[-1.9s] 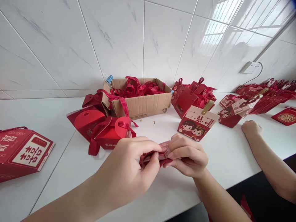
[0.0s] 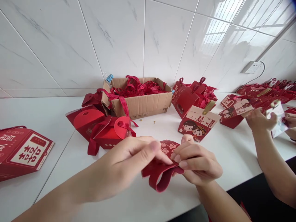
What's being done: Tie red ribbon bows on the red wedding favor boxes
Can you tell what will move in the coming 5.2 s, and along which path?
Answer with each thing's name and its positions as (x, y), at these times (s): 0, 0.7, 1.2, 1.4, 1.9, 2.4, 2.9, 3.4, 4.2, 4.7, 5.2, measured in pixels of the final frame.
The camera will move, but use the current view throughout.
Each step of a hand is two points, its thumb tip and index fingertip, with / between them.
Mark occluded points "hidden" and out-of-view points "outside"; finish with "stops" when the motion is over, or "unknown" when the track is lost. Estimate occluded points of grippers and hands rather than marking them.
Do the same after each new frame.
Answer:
dark red patterned favor box with loop handle: (163, 160) (165, 156) (165, 156) (165, 157) (165, 155) (167, 154) (163, 146) (161, 141) (157, 139) stops
left hand: (163, 150)/(172, 169) (168, 163)/(175, 170) (168, 163)/(175, 170) (167, 165)/(176, 173) (164, 167)/(169, 181) (172, 189)/(173, 163) (160, 150)/(167, 148) (159, 144)/(166, 142) (161, 130)/(159, 128) stops
right hand: (181, 165)/(180, 170) (185, 169)/(183, 174) (184, 170)/(183, 174) (183, 174)/(185, 177) (187, 171)/(185, 177) (182, 160)/(184, 165) (166, 152)/(173, 152) (166, 144)/(176, 149) (161, 129)/(168, 120) (160, 129)/(168, 123) (160, 129)/(162, 127)

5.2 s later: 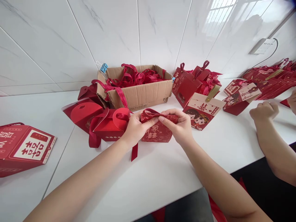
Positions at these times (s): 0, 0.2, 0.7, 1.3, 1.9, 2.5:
dark red patterned favor box with loop handle: (157, 129) (157, 128) (161, 134) (159, 135) (158, 135) (189, 115)
left hand: (161, 118)/(159, 118) (160, 119)/(159, 117) (159, 118)/(160, 119) (155, 117)/(160, 117) (158, 119)/(158, 114) (155, 128)/(152, 116)
right hand: (160, 118)/(162, 116) (160, 118)/(163, 117) (158, 125)/(162, 122) (155, 124)/(158, 122) (156, 122)/(161, 117) (187, 119)/(195, 110)

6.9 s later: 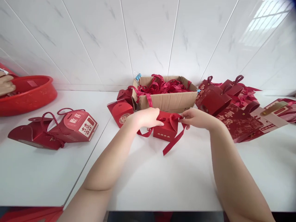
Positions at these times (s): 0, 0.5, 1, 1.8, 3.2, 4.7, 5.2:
small red favor box with petal flaps: (166, 128) (168, 127) (171, 133) (170, 142) (169, 140) (172, 139) (172, 135)
red satin ribbon: (178, 134) (185, 115) (189, 118) (177, 101) (182, 99) (171, 123) (172, 125)
left hand: (162, 125)/(156, 121) (148, 112)/(135, 113) (131, 76)/(128, 83) (185, 89)/(180, 88) (174, 87)/(176, 96) (132, 110)/(123, 111) unknown
right hand: (180, 122)/(182, 125) (195, 110)/(206, 120) unknown

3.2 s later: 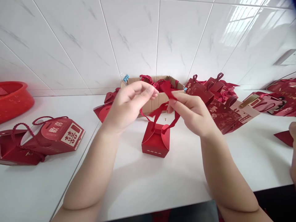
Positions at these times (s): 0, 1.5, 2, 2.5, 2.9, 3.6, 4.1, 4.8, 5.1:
small red favor box with petal flaps: (156, 141) (162, 139) (163, 135) (159, 131) (163, 132) (163, 135) (166, 141) stops
red satin ribbon: (166, 99) (160, 123) (161, 125) (159, 123) (161, 124) (161, 128) (166, 137) stops
left hand: (156, 88)/(160, 96) (119, 113)/(110, 115) unknown
right hand: (171, 101)/(171, 115) (193, 123)/(197, 130) (193, 124)/(199, 131) (187, 114)/(186, 112) (169, 124)/(162, 113) (169, 130)/(166, 125) (172, 147)/(167, 132) (169, 148)/(167, 133) (168, 151)/(167, 133)

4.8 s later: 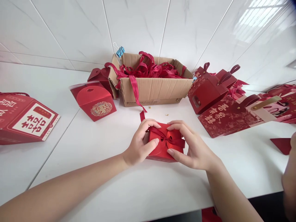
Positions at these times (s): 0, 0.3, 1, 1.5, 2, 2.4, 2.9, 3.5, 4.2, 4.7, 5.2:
red satin ribbon: (166, 138) (165, 138) (169, 139) (166, 139) (167, 140) (167, 140) (170, 142) (174, 141) (182, 139) (183, 136) (184, 134)
left hand: (158, 139)/(159, 130) (158, 138)/(160, 130) (155, 132)/(149, 136) (154, 131)/(141, 137) (154, 132)/(139, 138) (156, 134)/(138, 138) (156, 136)/(139, 140) stops
right hand: (168, 151)/(168, 132) (166, 154)/(167, 131) (182, 127)/(188, 135) (175, 141)/(188, 144) (179, 145)/(195, 151) (181, 145)/(185, 154) (195, 144)/(194, 156) (205, 133)/(193, 147) (199, 130)/(194, 142) (188, 134)/(184, 133) (184, 133)/(188, 132)

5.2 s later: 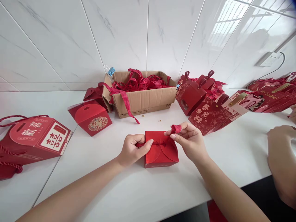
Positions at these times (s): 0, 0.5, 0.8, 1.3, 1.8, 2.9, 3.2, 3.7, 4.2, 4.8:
small red favor box with petal flaps: (161, 149) (161, 149) (160, 150) (160, 150) (165, 152) (163, 152) (162, 152) (162, 152) (168, 158) (163, 161)
red satin ribbon: (172, 136) (172, 137) (169, 143) (166, 139) (170, 141) (167, 145) (168, 144) (170, 144) (170, 143) (167, 141)
left hand: (151, 141)/(135, 147) (150, 141)/(135, 147) (151, 141)/(135, 147) (156, 134)/(154, 128) (171, 133)/(171, 135) (170, 131)/(170, 133) (168, 133)/(166, 129) (156, 139)/(149, 142) (158, 143)/(154, 148) (171, 133)/(171, 131)
right hand: (171, 135)/(175, 134) (170, 136)/(171, 128) (171, 139)/(170, 139) (168, 140)/(170, 124) (169, 139)/(167, 127) (166, 139)/(162, 134) (166, 140)/(164, 140) (168, 139)/(168, 141) (169, 140)/(166, 142) (165, 145)/(171, 159)

